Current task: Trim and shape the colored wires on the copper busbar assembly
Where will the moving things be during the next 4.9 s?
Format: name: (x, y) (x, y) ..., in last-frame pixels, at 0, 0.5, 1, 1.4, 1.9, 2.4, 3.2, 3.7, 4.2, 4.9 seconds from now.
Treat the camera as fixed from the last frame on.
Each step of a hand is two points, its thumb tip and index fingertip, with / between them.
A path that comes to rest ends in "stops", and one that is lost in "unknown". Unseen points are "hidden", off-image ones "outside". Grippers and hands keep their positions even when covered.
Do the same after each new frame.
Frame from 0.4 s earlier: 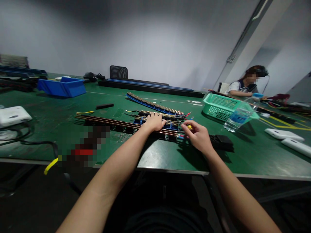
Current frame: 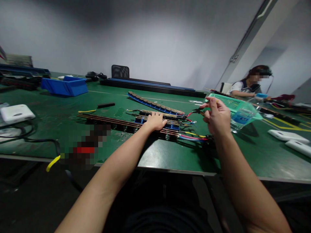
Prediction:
yellow and black needle-nose pliers: (203, 109) (198, 111) (190, 113) (200, 112) (205, 145) (210, 152) (200, 153) (196, 154) (194, 154) (191, 156)
right hand: (211, 97)/(206, 100) (199, 101)/(197, 103) (184, 110)/(186, 112) (199, 103)/(196, 105) (209, 152)/(210, 141) (216, 166)/(218, 153) (199, 162)/(198, 154) (191, 164)/(190, 159) (188, 165)/(187, 159) (183, 169)/(182, 162)

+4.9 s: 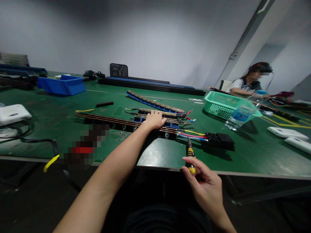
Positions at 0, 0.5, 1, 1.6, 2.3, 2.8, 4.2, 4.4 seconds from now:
yellow and black needle-nose pliers: (190, 154) (193, 153) (203, 149) (214, 150) (218, 157) (207, 128) (205, 132) (220, 150)
right hand: (182, 167)/(181, 160) (189, 160)/(189, 155) (208, 159)/(206, 152) (217, 160)/(222, 149) (223, 167)/(227, 156) (210, 132)/(216, 121) (210, 131)/(211, 123) (234, 162)/(234, 149)

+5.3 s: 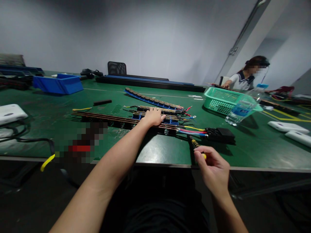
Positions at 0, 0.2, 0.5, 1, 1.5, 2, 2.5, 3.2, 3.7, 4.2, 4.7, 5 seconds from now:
yellow and black needle-nose pliers: (196, 146) (193, 147) (195, 145) (193, 143) (190, 147) (192, 146) (192, 145) (189, 145) (190, 148) (194, 144) stops
right hand: (195, 151)/(195, 152) (192, 153)/(193, 159) (197, 153)/(197, 148) (195, 144)/(195, 149) (193, 151)/(191, 157) (196, 147)/(195, 154) (196, 147)/(195, 154) (190, 149)/(189, 154) (191, 156)/(190, 152) (199, 146)/(198, 148) stops

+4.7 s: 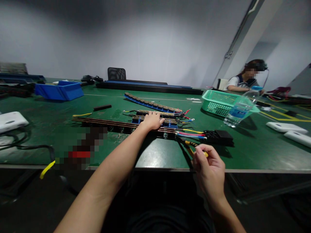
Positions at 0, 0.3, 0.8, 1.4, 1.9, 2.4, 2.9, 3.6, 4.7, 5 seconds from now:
yellow and black needle-nose pliers: (192, 146) (193, 147) (194, 147) (195, 138) (211, 131) (200, 135) (195, 134) (216, 136) (196, 143) (189, 143)
left hand: (164, 119)/(159, 116) (164, 119)/(159, 115) (172, 116)/(172, 110) (142, 154)/(147, 142) (155, 140)/(151, 127) (156, 143)/(155, 128) (154, 140)/(149, 126) (154, 140)/(149, 127) stops
right hand: (197, 148)/(196, 151) (196, 149)/(196, 152) (199, 149)/(198, 152) (198, 144)/(198, 136) (213, 141)/(217, 129) (196, 143)/(201, 131) (197, 150)/(202, 134) (219, 145)/(230, 131) (190, 156)/(192, 144) (182, 159)/(172, 152)

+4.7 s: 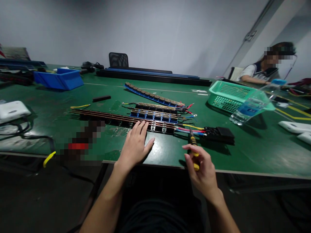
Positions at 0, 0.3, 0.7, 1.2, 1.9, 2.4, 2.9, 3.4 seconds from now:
yellow and black needle-nose pliers: (193, 144) (187, 142) (191, 144) (203, 149) (201, 117) (187, 126) (205, 133) (222, 147)
right hand: (186, 156)/(189, 145) (178, 157)/(168, 150) (179, 146)/(186, 148) (205, 154)/(201, 149) (207, 104)/(202, 109) (181, 126)/(180, 126) (216, 136)/(210, 129) (234, 152)/(227, 141)

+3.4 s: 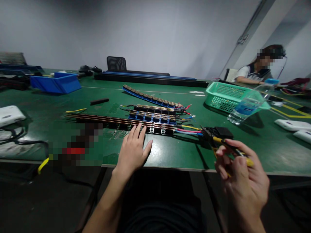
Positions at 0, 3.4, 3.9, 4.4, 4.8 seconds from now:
yellow and black needle-nose pliers: (221, 146) (200, 142) (214, 156) (200, 127) (186, 131)
right hand: (233, 151)/(226, 140) (204, 136)/(200, 145) (213, 163)/(209, 152) (204, 122)/(197, 120) (177, 133)/(175, 130)

